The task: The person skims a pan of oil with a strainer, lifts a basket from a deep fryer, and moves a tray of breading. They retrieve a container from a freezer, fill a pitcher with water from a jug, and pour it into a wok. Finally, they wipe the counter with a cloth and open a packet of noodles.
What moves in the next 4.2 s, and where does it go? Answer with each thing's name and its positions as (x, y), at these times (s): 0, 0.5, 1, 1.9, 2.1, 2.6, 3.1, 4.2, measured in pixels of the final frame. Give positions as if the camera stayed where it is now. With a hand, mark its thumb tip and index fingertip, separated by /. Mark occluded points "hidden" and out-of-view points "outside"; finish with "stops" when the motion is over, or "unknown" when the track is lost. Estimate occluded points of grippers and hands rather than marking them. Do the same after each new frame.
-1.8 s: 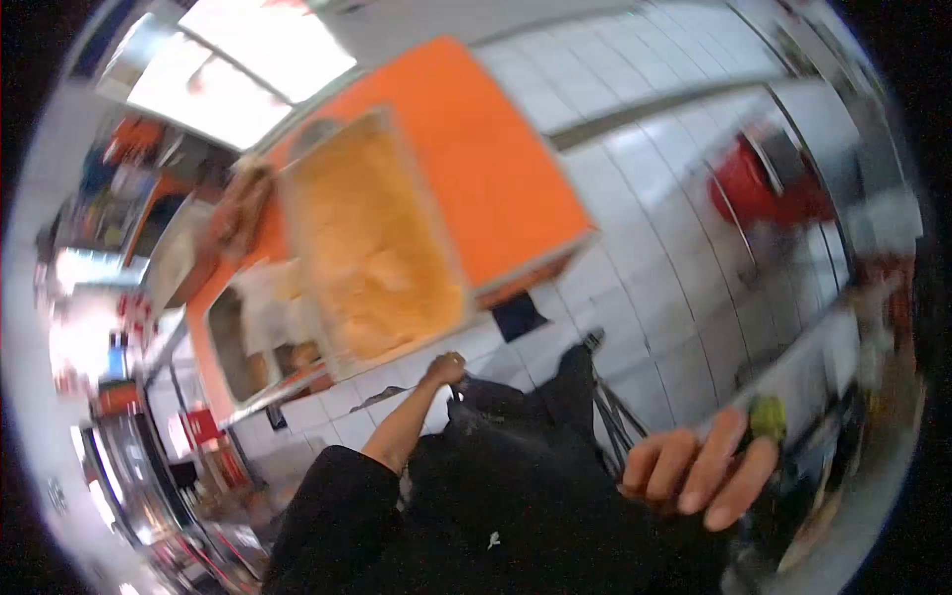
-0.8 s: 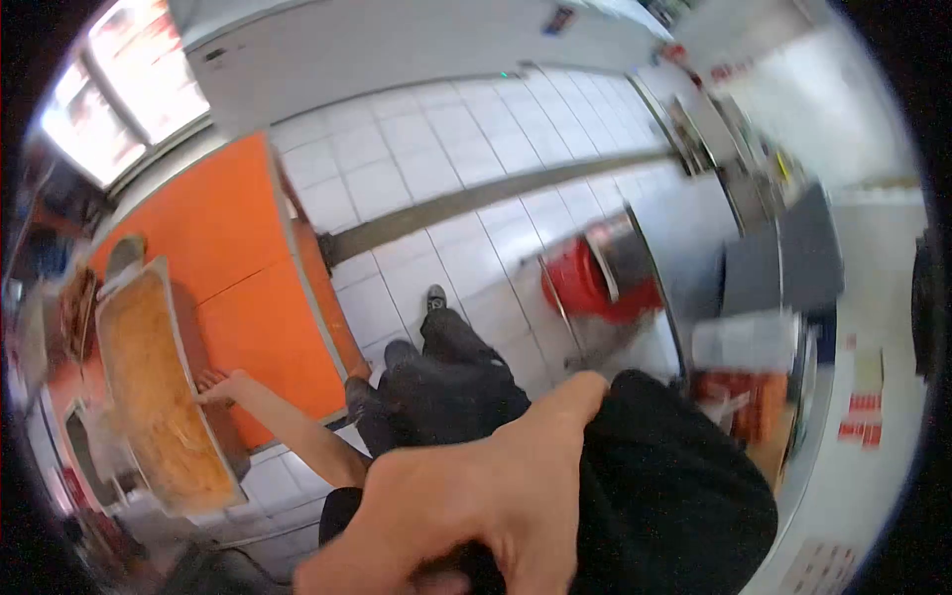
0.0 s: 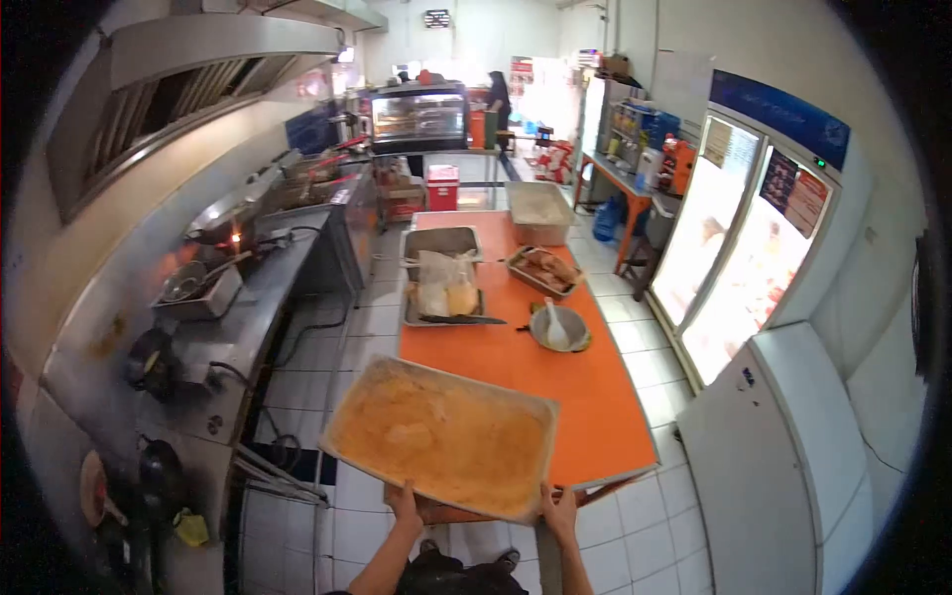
metal tray of orange breading: (442, 439) (346, 457) (318, 391) (307, 154) (331, 145) (394, 144) (432, 156) hidden
left hand: (406, 474)/(409, 474) (309, 446)/(321, 448) (326, 392)/(331, 408) (271, 208)/(275, 221) (298, 183)/(298, 196) (378, 163)/(373, 172) (435, 183)/(432, 189) (285, 340)/(289, 354)
right hand: (545, 484)/(560, 484) (540, 490)/(538, 497) (501, 487)/(493, 517) (385, 174)/(390, 188) (403, 166)/(404, 179) (440, 205)/(434, 214) (419, 196)/(423, 198) (316, 396)/(318, 400)

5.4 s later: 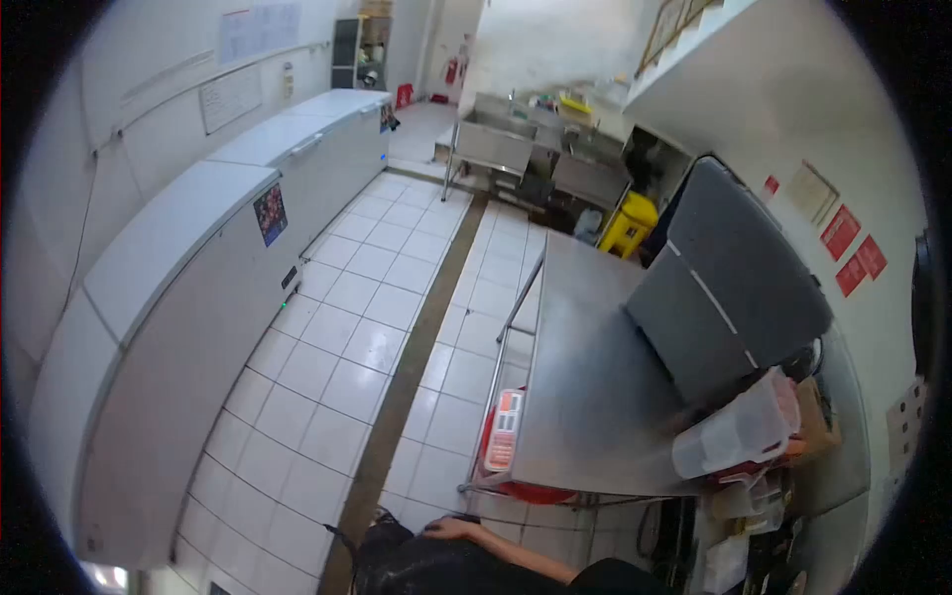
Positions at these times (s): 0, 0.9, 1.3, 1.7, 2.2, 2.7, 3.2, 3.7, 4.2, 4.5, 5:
clear square plastic container: (726, 562) (726, 562) (726, 562) (726, 562) (726, 562) (728, 558) outside outside (291, 340) (407, 242) (434, 151)
left hand: (358, 566)/(367, 569) (451, 293)/(444, 301) (459, 396)/(458, 403) (481, 562)/(477, 557) (710, 547)/(704, 547) (728, 539)/(724, 535) outside outside (251, 306)/(258, 321) (321, 241)/(314, 251) (331, 235)/(325, 246)
right hand: (430, 524)/(429, 513) (452, 359)/(442, 371) (320, 419)/(317, 410) (334, 518)/(325, 509) outside (730, 577)/(723, 585) outside outside (320, 335)/(316, 343) (424, 243)/(426, 248) (446, 145)/(448, 155)

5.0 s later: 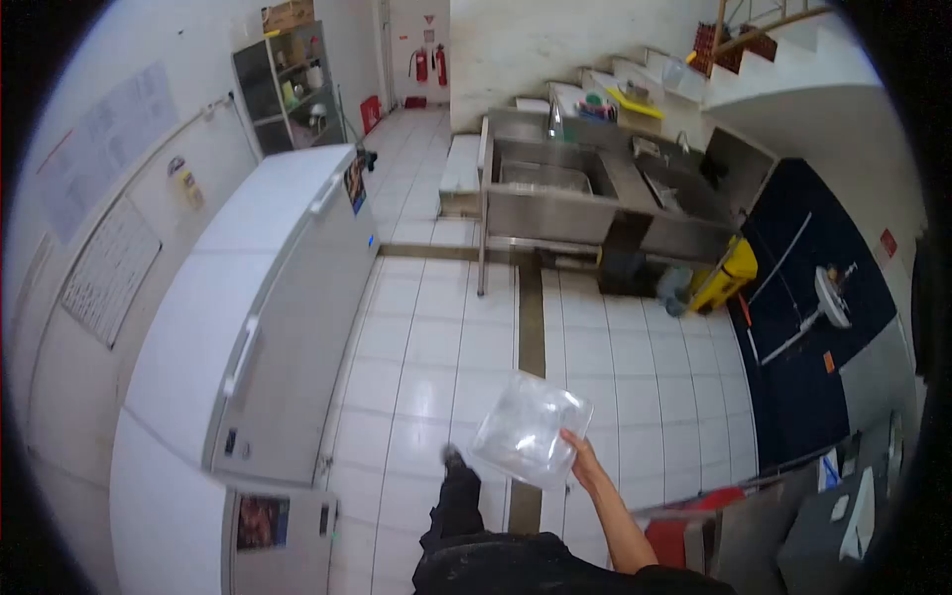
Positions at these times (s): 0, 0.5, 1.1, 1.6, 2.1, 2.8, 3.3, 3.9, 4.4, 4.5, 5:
clear square plastic container: (531, 428) (465, 224) (401, 132) (338, 143) hidden hidden hidden hidden hidden hidden hidden
white chest freezer lid: (278, 196) (278, 196) (282, 182) (264, 129) (261, 140) (261, 200) hidden hidden hidden hidden hidden
left hand: (389, 581)/(386, 589) (350, 215)/(348, 219) (333, 185)/(326, 193) (254, 97)/(249, 108) (258, 108)/(259, 116) (339, 205)/(339, 210) (516, 304)/(518, 314) (565, 495)/(564, 487) unknown
right hand: (563, 421)/(558, 414) (483, 212)/(482, 222) (408, 122)/(413, 129) (339, 130)/(347, 138) (285, 175)/(285, 178) (319, 220)/(319, 221) (325, 366)/(324, 361) outside unknown

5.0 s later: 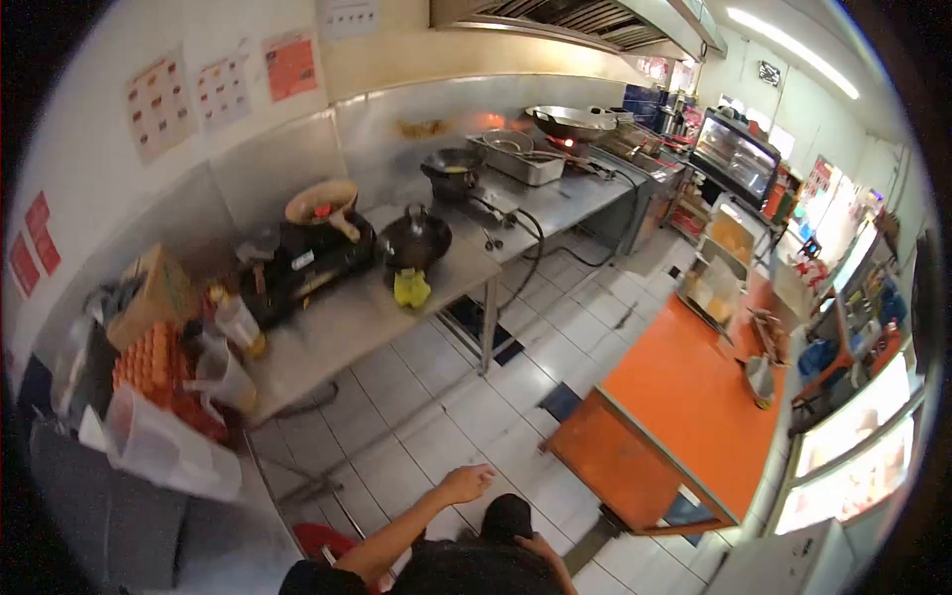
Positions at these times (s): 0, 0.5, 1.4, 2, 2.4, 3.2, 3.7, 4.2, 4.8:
white, orange and green paper food box: hidden hidden hidden hidden hidden hidden (713, 194) (715, 246) (719, 227)
left hand: (488, 479)/(488, 474) (535, 314)/(530, 317) (668, 192)/(668, 195) (682, 194)/(679, 197) unknown
right hand: (518, 531)/(531, 532) (581, 281)/(582, 282) (694, 178)/(697, 181) (749, 147)/(751, 148) unknown

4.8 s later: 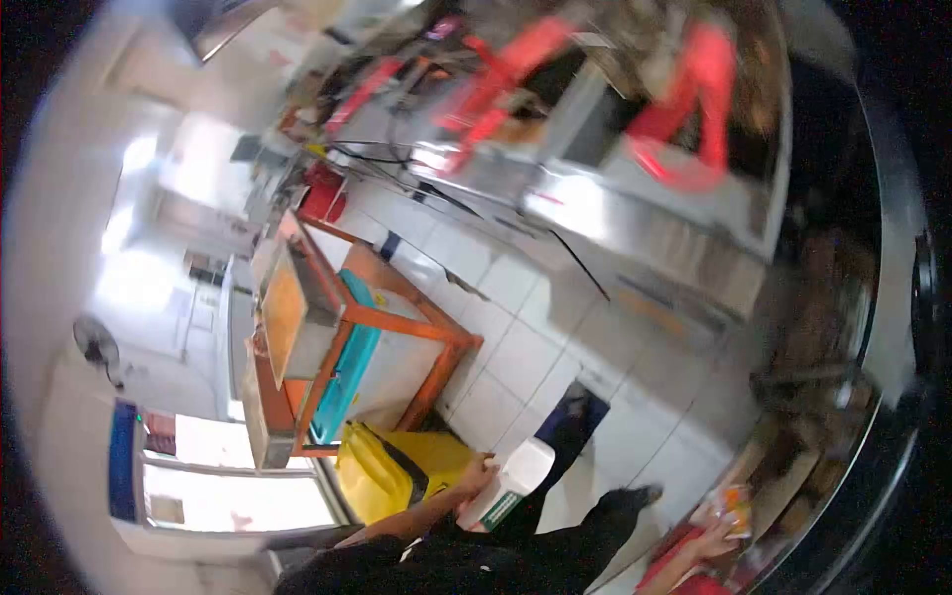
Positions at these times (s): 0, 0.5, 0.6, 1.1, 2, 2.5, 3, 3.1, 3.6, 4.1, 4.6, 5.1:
white, orange and green paper food box: (507, 485) (436, 360) (425, 328) (366, 211) (324, 145) (321, 144) (335, 121) (338, 124) (358, 116) (363, 114) (363, 114) hidden
orange instant noodle packet: (730, 510) (527, 388) (461, 339) (368, 174) (370, 112) (370, 112) (370, 112) (370, 112) (370, 112) (370, 112) (370, 112) hidden
left hand: (492, 460)/(486, 453) (405, 340)/(402, 346) (392, 312)/(388, 319) (343, 207)/(339, 216) (311, 145)/(314, 144) (307, 144)/(307, 144) (315, 120)/(319, 121) (318, 124)/(322, 126) (342, 124)/(346, 116) (344, 115)/(347, 109) (293, 180)/(295, 183) (288, 211)/(291, 212)
right hand: (706, 527)/(711, 535) (528, 376)/(548, 369) (452, 321)/(469, 314) (349, 152)/(359, 147) (310, 140)/(312, 129) (315, 136)/(316, 133) (320, 123)/(325, 128) (326, 121)/(333, 122) (345, 110)/(351, 112) (308, 203)/(310, 208) (311, 186)/(317, 186) (286, 180)/(289, 180)

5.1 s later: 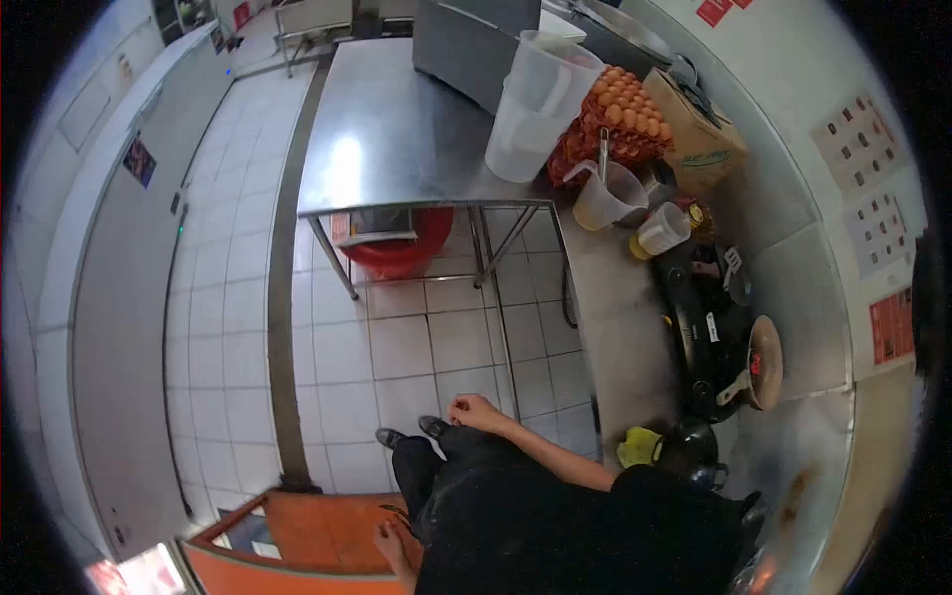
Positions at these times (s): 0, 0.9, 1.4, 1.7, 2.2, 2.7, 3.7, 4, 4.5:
large translucent plastic pitcher: (547, 86) (548, 80) (585, 74) (609, 8) (241, 186) (139, 433) outside outside outside
left hand: (387, 519)/(390, 520) (294, 313)/(296, 316) (342, 278)/(343, 287) (321, 267)/(323, 271) (220, 393)/(220, 390) (130, 456)/(143, 436) outside outside unknown
right hand: (450, 407)/(454, 408) (575, 70)/(568, 80) (597, 77)/(581, 91) (658, 11)/(626, 27) (215, 118)/(222, 117) (116, 434)/(127, 433) (149, 554)/(152, 547) outside outside

